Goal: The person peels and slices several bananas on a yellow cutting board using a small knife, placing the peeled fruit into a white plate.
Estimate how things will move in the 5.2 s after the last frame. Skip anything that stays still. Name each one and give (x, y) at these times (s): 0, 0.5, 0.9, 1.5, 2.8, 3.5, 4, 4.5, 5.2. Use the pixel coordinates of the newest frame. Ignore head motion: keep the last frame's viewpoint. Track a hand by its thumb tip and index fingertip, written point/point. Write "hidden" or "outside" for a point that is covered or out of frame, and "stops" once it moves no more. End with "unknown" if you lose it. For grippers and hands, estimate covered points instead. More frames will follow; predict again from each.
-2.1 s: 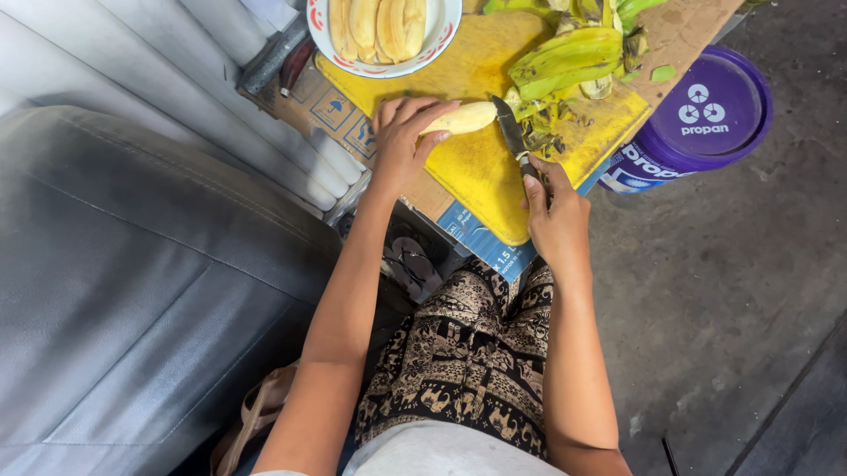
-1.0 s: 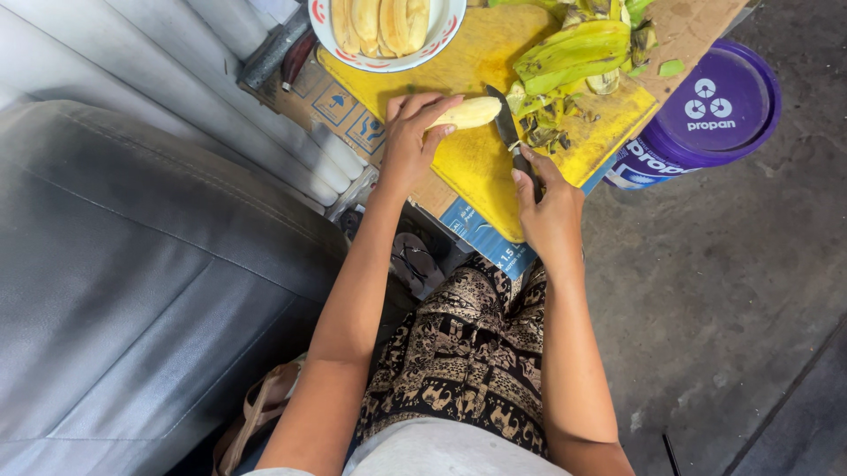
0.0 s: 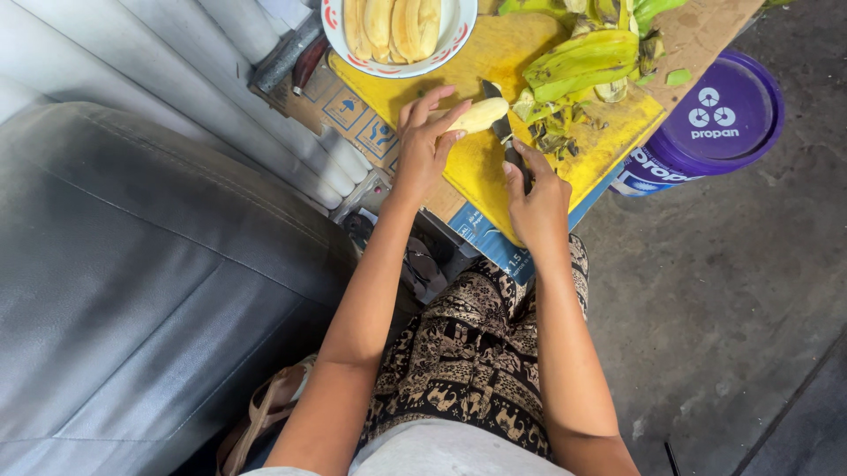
small knife with dark handle: (506, 138) (500, 145) (500, 134) (491, 143) (464, 146) (442, 143) (436, 148) (425, 116) (431, 162)
peeled banana: (466, 120) (465, 117) (470, 117) (458, 118) (451, 120) (446, 122) (450, 124) (452, 118) (467, 110)
left hand: (460, 134)/(468, 102) (459, 128)/(465, 97) (459, 127)/(469, 98) (447, 136)/(430, 93) (416, 138)/(407, 97) (410, 141)/(361, 100) (398, 147)/(363, 98) (447, 141)/(401, 83) (476, 123)/(513, 95)
right hand: (510, 168)/(518, 145) (502, 175)/(511, 151) (501, 164)/(511, 140) (495, 173)/(505, 149) (468, 179)/(476, 152) (447, 177)/(454, 151) (438, 183)/(447, 154) (439, 177)/(447, 148) (437, 192)/(448, 173)

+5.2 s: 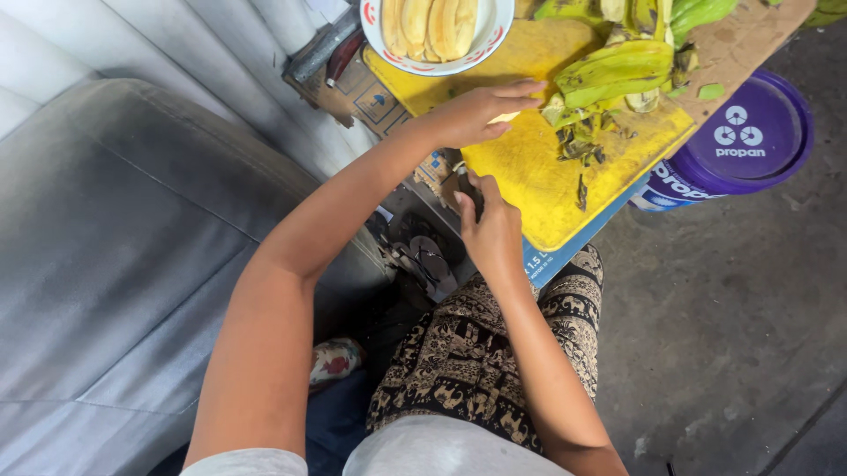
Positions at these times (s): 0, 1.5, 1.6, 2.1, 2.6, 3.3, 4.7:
small knife with dark handle: (458, 164) (551, 99) (548, 98) (552, 99) (552, 101) (561, 115) (555, 149)
lengthwise banana slice: hidden (503, 96) (500, 91) (470, 63) outside (399, 11) (399, 11)
left hand: (503, 128)/(543, 103) (505, 114)/(504, 86) (506, 109)/(504, 78) (483, 73)/(481, 44) outside (488, 125)/(482, 82) (493, 138)/(505, 114)
right hand: (462, 194)/(474, 176) (554, 137)/(563, 123) (547, 141)/(557, 126) (551, 141)/(560, 126) (553, 143)/(563, 126) (566, 156)/(570, 144) (566, 181)/(573, 166)

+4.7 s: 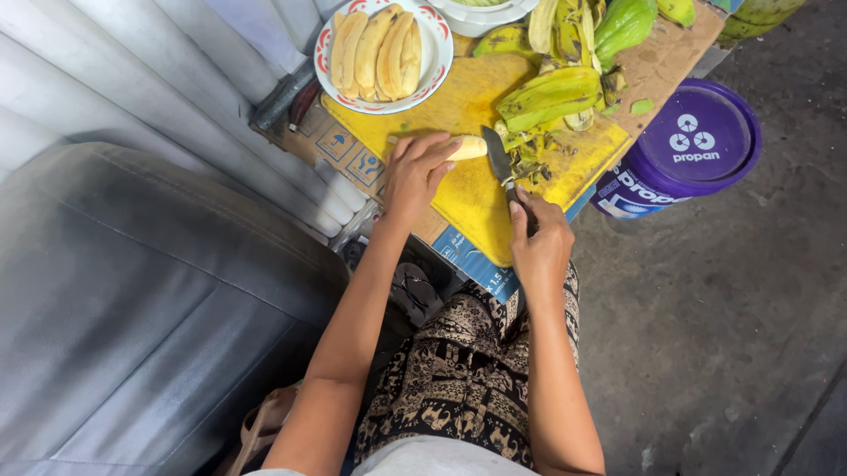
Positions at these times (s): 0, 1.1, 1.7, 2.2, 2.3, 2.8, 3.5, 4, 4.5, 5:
small knife with dark handle: (504, 175) (498, 168) (491, 169) (484, 168) (483, 168) (483, 167) (480, 162) (476, 167) stops
left hand: (450, 168)/(457, 145) (455, 164)/(464, 142) (456, 164)/(464, 144) (452, 163)/(463, 143) (453, 161)/(457, 142) (452, 159)/(455, 140) (459, 159)/(459, 139) (460, 159)/(459, 139) (433, 168)/(432, 145) (432, 168)/(437, 146)
right hand: (517, 204)/(523, 189) (500, 210)/(516, 181) (490, 210)/(504, 180) (484, 208)/(497, 179) (482, 209)/(497, 180) (487, 206)/(504, 185) (479, 202)/(495, 180) (477, 207)/(490, 183) stops

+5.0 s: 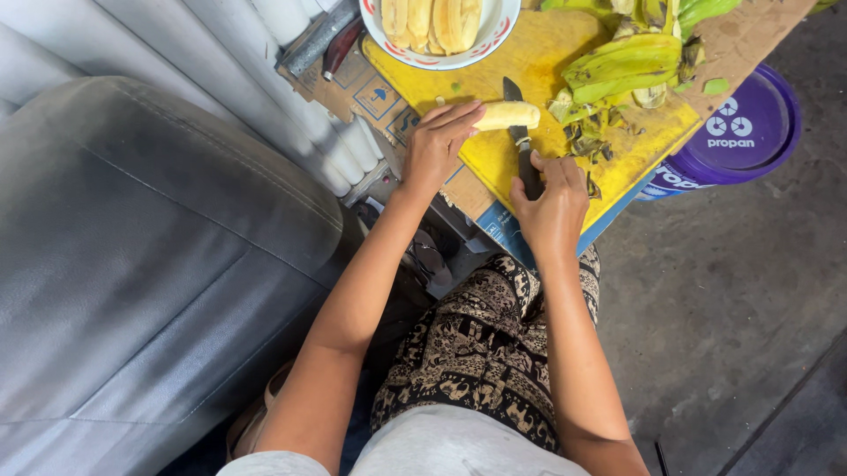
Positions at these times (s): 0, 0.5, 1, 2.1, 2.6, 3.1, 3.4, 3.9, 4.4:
small knife with dark handle: (520, 138) (516, 136) (515, 147) (508, 137) (506, 145) (506, 135) (503, 141) (496, 141) (495, 143)
left hand: (470, 132)/(480, 108) (474, 130)/(478, 105) (476, 131)/(481, 108) (478, 132)/(484, 110) (464, 132)/(466, 111) (461, 130)/(471, 110) (462, 132)/(472, 109) (466, 131)/(473, 110) (454, 137)/(455, 117)
right hand: (517, 183)/(536, 156) (512, 183)/(530, 155) (509, 196)/(528, 168) (504, 181)/(524, 156) (506, 187)/(522, 162) (505, 177)/(522, 150) (501, 187)/(518, 160) (495, 188)/(510, 159) (496, 186)/(511, 161)

